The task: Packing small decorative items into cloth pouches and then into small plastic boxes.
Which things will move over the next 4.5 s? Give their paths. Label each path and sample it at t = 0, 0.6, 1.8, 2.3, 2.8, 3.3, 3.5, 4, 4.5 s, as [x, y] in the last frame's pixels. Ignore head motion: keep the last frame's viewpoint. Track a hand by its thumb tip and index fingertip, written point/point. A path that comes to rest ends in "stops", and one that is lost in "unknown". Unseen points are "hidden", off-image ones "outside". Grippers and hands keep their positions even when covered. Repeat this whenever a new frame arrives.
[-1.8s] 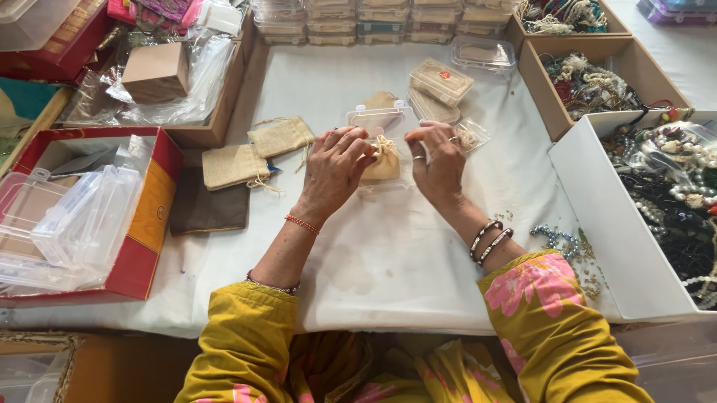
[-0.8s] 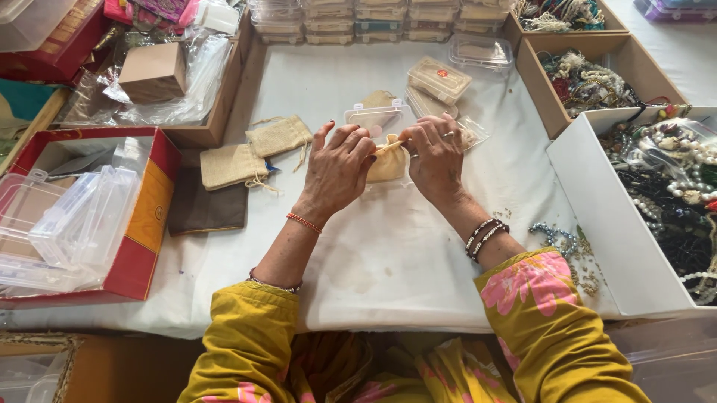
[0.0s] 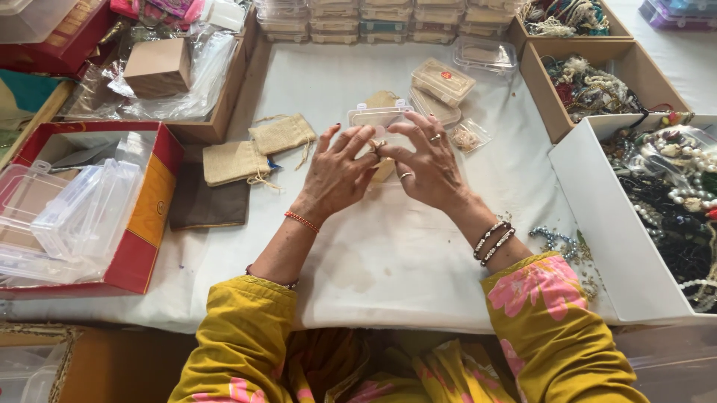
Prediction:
left hand: [372, 166]/[375, 156] [376, 164]/[372, 150] [375, 164]/[371, 148] [380, 156]/[373, 144] [374, 152]/[369, 144] [375, 151]/[372, 150] [371, 147]/[370, 150] [368, 144]/[368, 143] [377, 155]/[370, 138]
right hand: [398, 163]/[382, 151] [400, 150]/[382, 143] [396, 153]/[380, 145] [392, 156]/[395, 138] [395, 151]/[403, 141] [395, 154]/[395, 144] [396, 152]/[398, 145] [399, 146]/[406, 140] [393, 152]/[399, 142]

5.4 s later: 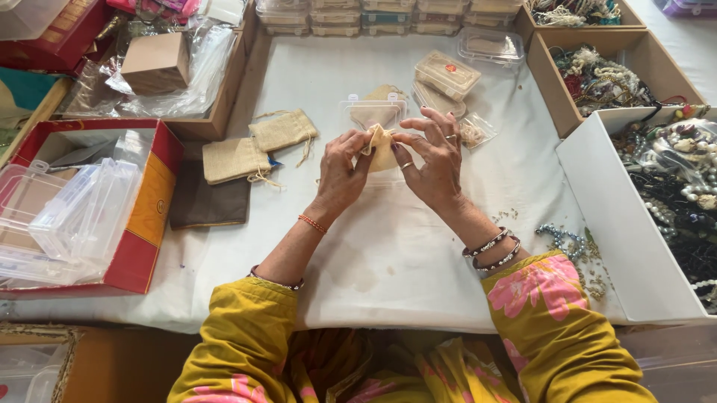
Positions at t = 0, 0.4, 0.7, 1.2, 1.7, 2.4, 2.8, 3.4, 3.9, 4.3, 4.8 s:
beige cloth drawstring pouch: [380, 149] [383, 152] [391, 156] [392, 159] [386, 156] [413, 130] [417, 129] [399, 142] [377, 172] [394, 173] [380, 167]
clear hinged plastic box with red sticker: [375, 149] [375, 149] [375, 149] [375, 149] [375, 149] [375, 149] [375, 149] [385, 162] [371, 161] [380, 164] [379, 165]
left hand: [373, 148]/[377, 138] [378, 162]/[378, 142] [379, 164]/[376, 154] [385, 168]/[376, 157] [378, 158]/[375, 149] [372, 146]/[372, 140] [351, 129]/[365, 120] [361, 173]/[369, 144] [347, 143]/[328, 120] [356, 148]/[361, 138] [357, 146]/[363, 137]
right hand: [396, 145]/[395, 138] [397, 148]/[400, 141] [405, 144]/[407, 139] [397, 151]/[400, 147] [394, 153]/[400, 123] [418, 131]/[419, 115] [430, 122]/[437, 109] [411, 142]/[421, 119] [394, 165]/[383, 142] [418, 158]/[394, 147] [382, 175]/[391, 142]

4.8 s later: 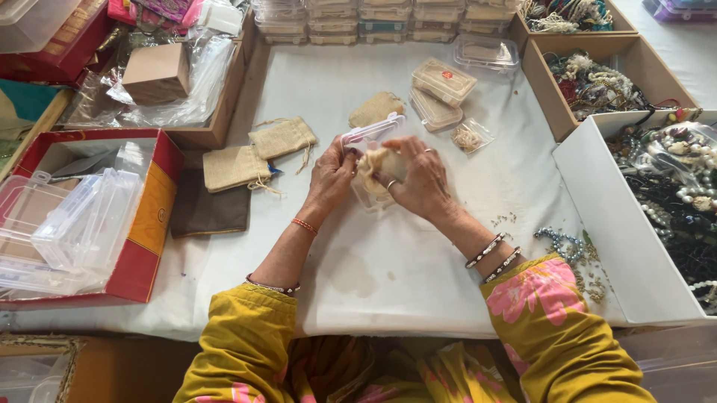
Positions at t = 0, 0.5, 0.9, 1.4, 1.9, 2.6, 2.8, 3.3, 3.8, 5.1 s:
beige cloth drawstring pouch: [378, 170] [371, 172] [386, 157] [378, 187] [365, 182] [369, 182] [371, 181] [380, 178] [378, 178] [376, 163]
left hand: [354, 150]/[360, 141] [345, 141]/[350, 134] [352, 138]/[359, 134] [358, 144]/[366, 147] [347, 144]/[352, 137] [353, 178]/[339, 118] [355, 178]/[339, 124] [358, 183]/[344, 127] [352, 142]/[363, 141] [365, 154]/[365, 136]
right hand: [379, 178]/[388, 145] [379, 182]/[387, 157] [395, 158]/[404, 133] [390, 178]/[382, 167] [369, 194]/[364, 176] [377, 176]/[379, 158] [376, 180]/[381, 166] [395, 156]/[399, 153] [445, 131]/[402, 142] [393, 153]/[391, 133]

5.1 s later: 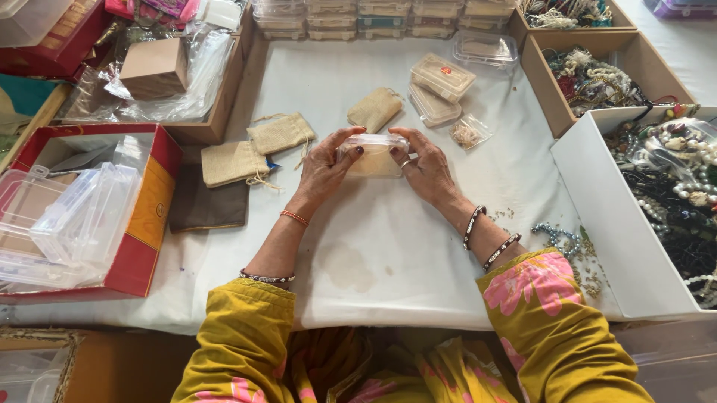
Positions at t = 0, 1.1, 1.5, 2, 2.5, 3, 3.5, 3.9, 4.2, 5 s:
beige cloth drawstring pouch: [374, 160] [453, 75] [443, 87] stops
clear hinged plastic box with red sticker: [374, 156] [453, 74] [443, 86] stops
clear hinged plastic box with red sticker: [28, 208] [28, 208] [28, 208] [28, 208] [28, 208] [28, 208] [28, 208] [28, 208] outside [375, 153]
left hand: [363, 151]/[363, 132] [365, 166]/[363, 134] [369, 171]/[366, 154] [292, 142]/[297, 134] [277, 179]/[248, 143] [310, 164]/[301, 139] [304, 145]/[303, 127] [178, 179]/[165, 159] [73, 223]/[34, 199] [349, 141]/[352, 135]
right hand: [391, 150]/[390, 130] [441, 137]/[442, 102] [402, 158]/[405, 139] [395, 171]/[397, 154] [396, 172]/[398, 154] [411, 150]/[416, 141] [398, 173]/[400, 160] [396, 173]/[397, 160] [396, 173]/[397, 160] [400, 174]/[404, 140]

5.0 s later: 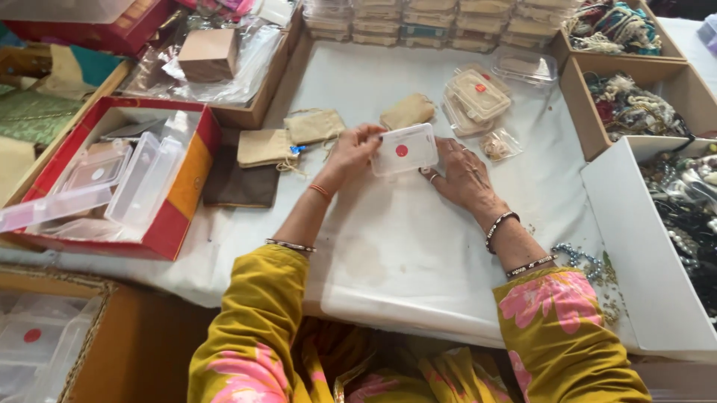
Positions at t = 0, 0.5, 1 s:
clear hinged plastic box with red sticker: [403, 150] [403, 155] [406, 165]
left hand: [380, 135]/[383, 130] [383, 141]/[388, 129] [409, 176]/[398, 127]
right hand: [425, 172]/[433, 139] [429, 165]/[431, 123] [428, 168]/[431, 121]

